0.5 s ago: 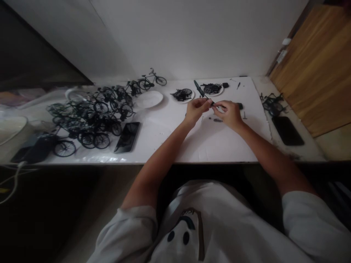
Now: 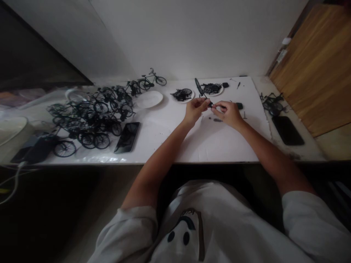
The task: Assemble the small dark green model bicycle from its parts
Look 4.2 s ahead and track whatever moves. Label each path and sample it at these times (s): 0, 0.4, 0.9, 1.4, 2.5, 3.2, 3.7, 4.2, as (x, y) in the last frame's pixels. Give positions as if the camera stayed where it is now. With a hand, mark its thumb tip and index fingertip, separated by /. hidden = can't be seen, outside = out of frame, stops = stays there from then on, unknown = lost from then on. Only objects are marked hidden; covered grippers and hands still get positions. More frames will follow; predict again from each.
small dark green model bicycle, partly assembled: (205, 96) (200, 93) (199, 92) (197, 92) (199, 92) (202, 94) (202, 92) (201, 91)
tiny black bicycle part: (211, 104) (201, 114) (201, 114) (201, 114) hidden hidden hidden hidden
left hand: (211, 99)/(207, 101) (208, 96)/(203, 99) (207, 97)/(200, 99) (205, 95)/(199, 98) (205, 96)/(199, 97) (204, 101)/(201, 98) (204, 98)/(201, 96) (204, 96)/(201, 96)
right hand: (212, 109)/(213, 109) (217, 106)/(218, 107) (230, 107)/(232, 106) (222, 111)/(223, 110) (205, 120)/(198, 117) (205, 119)/(199, 117) (206, 116)/(199, 116) (206, 116)/(201, 118)

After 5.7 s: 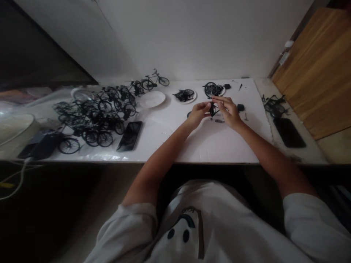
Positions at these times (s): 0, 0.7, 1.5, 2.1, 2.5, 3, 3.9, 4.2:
small dark green model bicycle, partly assembled: (213, 103) (213, 103) (213, 103) (213, 103) (213, 103) (211, 101) (209, 97) (210, 97)
left hand: (213, 102)/(214, 105) (213, 102)/(214, 106) (213, 103)/(214, 107) (212, 102)/(212, 106) (213, 101)/(213, 107) (210, 99)/(209, 103) (209, 99)/(207, 99) (210, 100)/(208, 99)
right hand: (219, 104)/(209, 99) (219, 104)/(209, 101) (218, 105)/(208, 101) (218, 105)/(209, 102) (218, 105)/(209, 102) (225, 99)/(216, 99) (216, 114)/(216, 114) (216, 114)/(216, 114)

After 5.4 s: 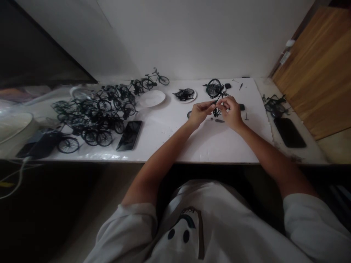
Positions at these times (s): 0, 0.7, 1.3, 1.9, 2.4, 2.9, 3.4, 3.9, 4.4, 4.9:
left hand: (216, 105)/(216, 103) (216, 106)/(215, 102) (216, 105)/(215, 103) (217, 106)/(216, 104) (217, 107)/(216, 105) (214, 102)/(212, 101) stops
right hand: (216, 103)/(218, 106) (215, 104)/(218, 105) (214, 105)/(216, 105) (214, 106)/(217, 106) (214, 107)/(217, 107) (221, 100)/(216, 97) (223, 97)/(223, 102) (223, 100)/(222, 102) (225, 99)/(221, 103) (218, 103)/(221, 101)

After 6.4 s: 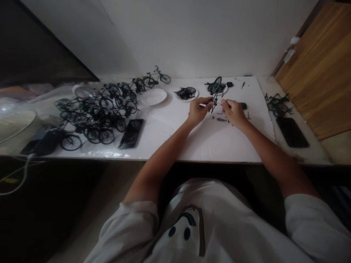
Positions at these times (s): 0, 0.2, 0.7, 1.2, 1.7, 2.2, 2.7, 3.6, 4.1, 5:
right hand: (221, 100)/(225, 111) (219, 102)/(224, 106) (219, 104)/(220, 112) (219, 99)/(223, 110) (217, 104)/(219, 113) (219, 98)/(221, 111) (219, 101)/(220, 101) (219, 103)/(221, 105) (218, 106)/(219, 106) (214, 111)/(215, 108)

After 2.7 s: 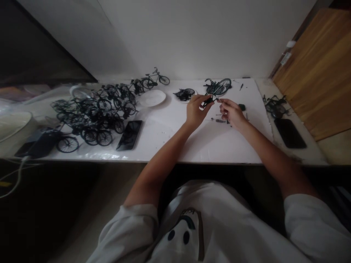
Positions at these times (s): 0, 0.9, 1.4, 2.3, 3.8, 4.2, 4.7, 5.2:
right hand: (217, 102)/(219, 102) (217, 104)/(219, 107) (217, 108)/(218, 107) (213, 112)/(214, 110) (215, 112)/(212, 109) (217, 109)/(215, 108) (219, 112)/(213, 109) (221, 112)/(216, 112)

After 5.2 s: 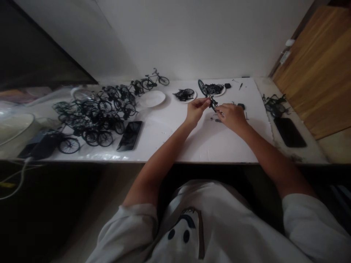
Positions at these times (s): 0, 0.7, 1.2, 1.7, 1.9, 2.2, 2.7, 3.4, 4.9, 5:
right hand: (220, 112)/(215, 111) (218, 115)/(217, 114) (219, 113)/(217, 114) (217, 115)/(217, 112) (217, 115)/(216, 112) (217, 112)/(215, 110) (216, 111)/(216, 99) (216, 110)/(216, 101) (211, 107)/(215, 112) (212, 106)/(217, 111)

